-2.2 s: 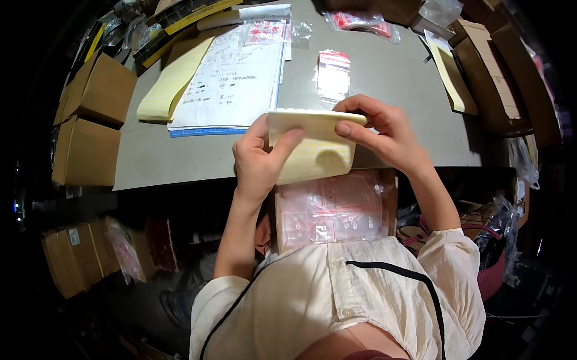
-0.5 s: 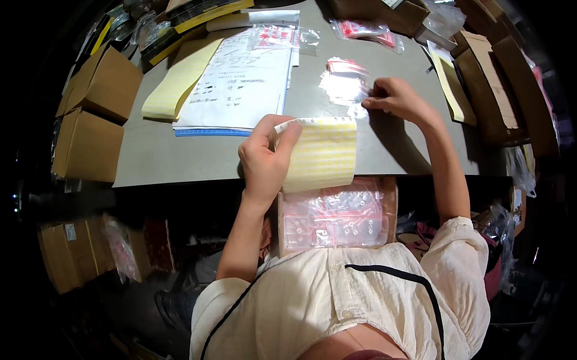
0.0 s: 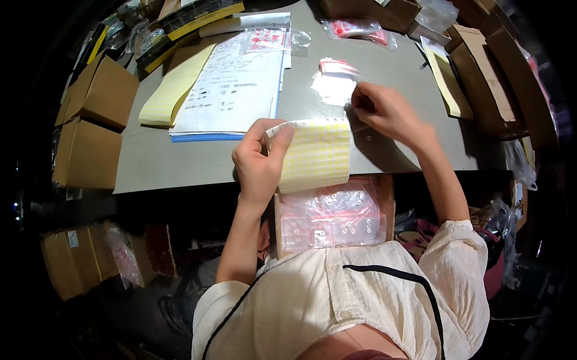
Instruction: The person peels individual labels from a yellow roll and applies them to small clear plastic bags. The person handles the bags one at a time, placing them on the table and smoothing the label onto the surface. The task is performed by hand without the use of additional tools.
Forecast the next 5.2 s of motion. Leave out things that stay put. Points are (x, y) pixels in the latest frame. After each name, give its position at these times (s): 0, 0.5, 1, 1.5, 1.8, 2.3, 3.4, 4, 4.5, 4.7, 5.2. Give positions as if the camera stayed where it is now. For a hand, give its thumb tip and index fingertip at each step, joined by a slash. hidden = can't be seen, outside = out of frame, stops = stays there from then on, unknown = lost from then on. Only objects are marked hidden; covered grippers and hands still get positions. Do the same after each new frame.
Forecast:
small clear zip bag: (357, 113) (365, 156) (365, 160) (365, 160) (365, 160) (365, 160) hidden hidden hidden hidden hidden
small clear zip bag: hidden hidden hidden (344, 86) (359, 98) (367, 131) hidden hidden hidden hidden hidden
small clear zip bag: hidden hidden hidden hidden hidden hidden (360, 98) (360, 98) (364, 129) (363, 160) hidden
left hand: (288, 130)/(285, 130) (291, 136)/(288, 133) (294, 139)/(291, 135) (290, 130)/(286, 131) (291, 132)/(287, 131) (288, 131)/(284, 130) (289, 142)/(286, 135) (288, 132)/(286, 130) (280, 130)/(280, 126) (278, 131)/(279, 124) (294, 136)/(297, 133)
right hand: (358, 109)/(361, 103) (364, 154)/(383, 141) (348, 135)/(344, 126) (356, 87)/(355, 79) (364, 104)/(376, 101) (365, 90)/(366, 83) (366, 141)/(360, 127) (371, 115)/(367, 105) (368, 135)/(385, 123) (364, 157)/(375, 145) (329, 138)/(331, 127)

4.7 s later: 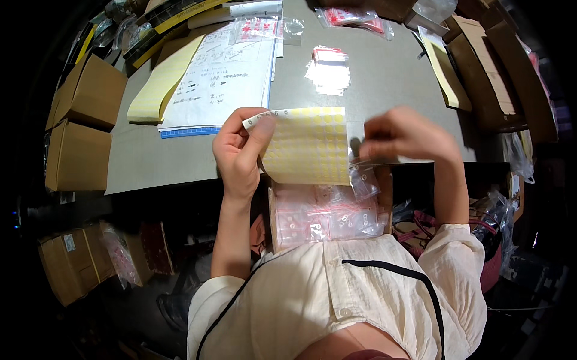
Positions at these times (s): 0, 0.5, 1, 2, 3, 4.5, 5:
yellow label sheet: (305, 146) (312, 156) (309, 168) (312, 153) (313, 168) (307, 162) (291, 159)
small clear zip bag: hidden hidden hidden (355, 98) (324, 121) (324, 121) hidden
small clear zip bag: hidden hidden hidden hidden hidden (361, 80) (361, 124)
left hand: (270, 121)/(271, 114) (288, 127)/(291, 124) (286, 125)/(284, 127) (279, 118)/(284, 115) (285, 126)/(286, 132) (262, 116)/(269, 126) (228, 114)/(245, 120)
right hand: (361, 148)/(373, 135) (324, 128)/(327, 117) (324, 138)/(316, 130) (355, 87)/(356, 79) (305, 128)/(302, 115) (364, 86)/(367, 82) (371, 123)/(387, 115)

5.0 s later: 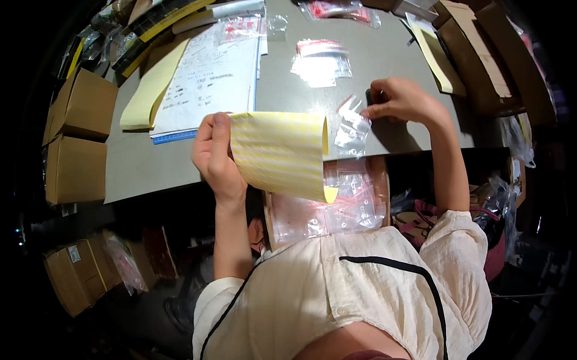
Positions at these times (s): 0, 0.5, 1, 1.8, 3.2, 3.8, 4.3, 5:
yellow label sheet: (281, 155) (294, 157) (302, 153) (300, 146) (264, 152) (319, 176) (327, 165) (324, 175)
small clear zip bag: (352, 115) hidden hidden hidden (353, 135) hidden hidden hidden
left hand: (215, 115)/(233, 119) (239, 112)/(251, 114) (273, 121)/(275, 112) (257, 113)/(266, 110) (204, 125)/(214, 108) (281, 147)/(287, 129) (320, 185)/(303, 125) (315, 157)/(311, 144)
right hand: (362, 113)/(378, 104) (317, 133)/(319, 122) (287, 118)/(289, 103) (306, 87)/(293, 69) (382, 148)/(370, 128) (335, 182)/(312, 149) (339, 191)/(332, 132) (342, 163)/(338, 153)

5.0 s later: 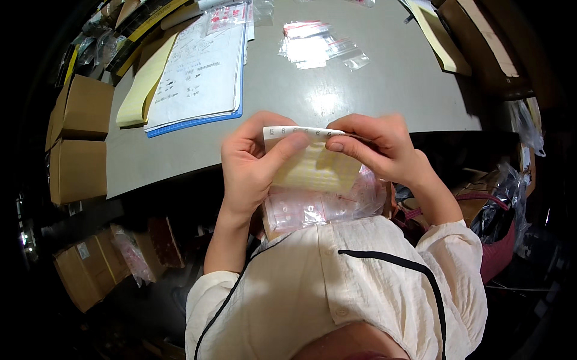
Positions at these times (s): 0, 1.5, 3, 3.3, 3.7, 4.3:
yellow label sheet: (313, 159) (308, 117) (306, 119) (305, 111) (308, 109) (309, 106)
small clear zip bag: hidden hidden hidden (328, 44) (357, 39) (363, 36)
left hand: (301, 140)/(297, 127) (298, 70)/(300, 79) (285, 63)/(283, 67) (285, 61)/(283, 66) (286, 60)/(284, 66) (285, 56)/(282, 61)
right hand: (333, 146)/(328, 136) (360, 47)/(366, 40) (339, 67)/(337, 58) (341, 41)/(348, 40) (356, 34)/(360, 32) (351, 65)/(353, 58)

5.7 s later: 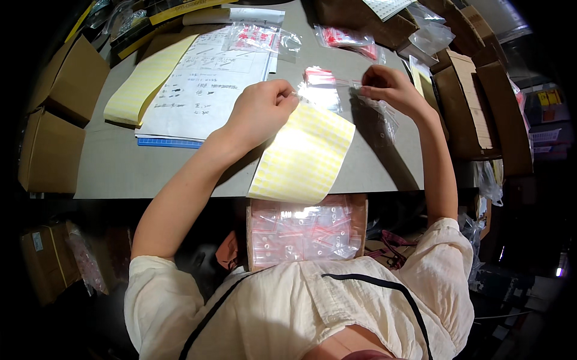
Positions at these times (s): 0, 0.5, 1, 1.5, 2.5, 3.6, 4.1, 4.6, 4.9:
yellow label sheet: (302, 155) (313, 156) (311, 159) (304, 164) (309, 169) (304, 174) (305, 170) stops
small clear zip bag: (352, 95) (370, 101) (382, 105) hidden hidden hidden hidden hidden hidden
small clear zip bag: hidden hidden hidden (330, 96) (357, 104) (372, 105) hidden hidden hidden
small clear zip bag: hidden hidden hidden hidden hidden (336, 92) (355, 96) hidden hidden
small clear zip bag: hidden hidden hidden hidden hidden hidden hidden (325, 92) (351, 103)
left hand: (294, 100)/(289, 102) (300, 104)/(296, 104) (303, 107)/(294, 111) (300, 112)/(292, 115) (303, 117)/(301, 118) stops
right hand: (363, 91)/(366, 87) (364, 97)/(373, 88) (326, 116)/(326, 104) (350, 119)/(346, 110) (352, 105)/(356, 97) (324, 134)/(320, 121) (352, 94)/(364, 92) (329, 82)/(336, 73) (354, 103)/(373, 105)

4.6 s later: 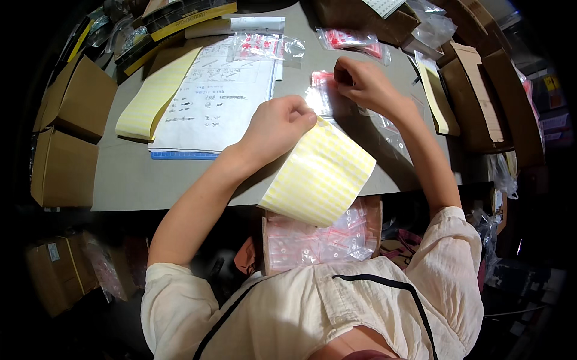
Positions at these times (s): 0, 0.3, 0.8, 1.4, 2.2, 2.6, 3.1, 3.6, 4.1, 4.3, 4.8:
yellow label sheet: (318, 173) (319, 174) (324, 162) (331, 174) (316, 174) (313, 177) (326, 167) (337, 160) (328, 169) stops
small clear zip bag: (334, 95) (361, 105) (385, 113) (385, 113) (385, 113) (385, 113) hidden hidden hidden hidden hidden
small clear zip bag: hidden hidden hidden hidden hidden hidden hidden (347, 97) (372, 101) (386, 104) hidden
small clear zip bag: hidden hidden hidden hidden hidden hidden hidden hidden hidden (345, 88) (361, 96)
left hand: (313, 119)/(307, 121) (314, 120)/(308, 122) (313, 108)/(311, 108) (329, 135)/(331, 114) (325, 134)/(319, 129) (323, 128)/(316, 127) (319, 123)/(314, 122) (318, 119)/(317, 115) (318, 122)/(312, 122) stops
right hand: (337, 85)/(343, 75) (363, 104)/(383, 105) (354, 145)/(343, 138) (344, 148)/(343, 118) (346, 142)/(346, 130) (345, 147)/(341, 136) (370, 103)/(376, 98) (359, 95)/(358, 85) (349, 120)/(352, 111) (342, 128)/(341, 115) (359, 94)/(361, 93)

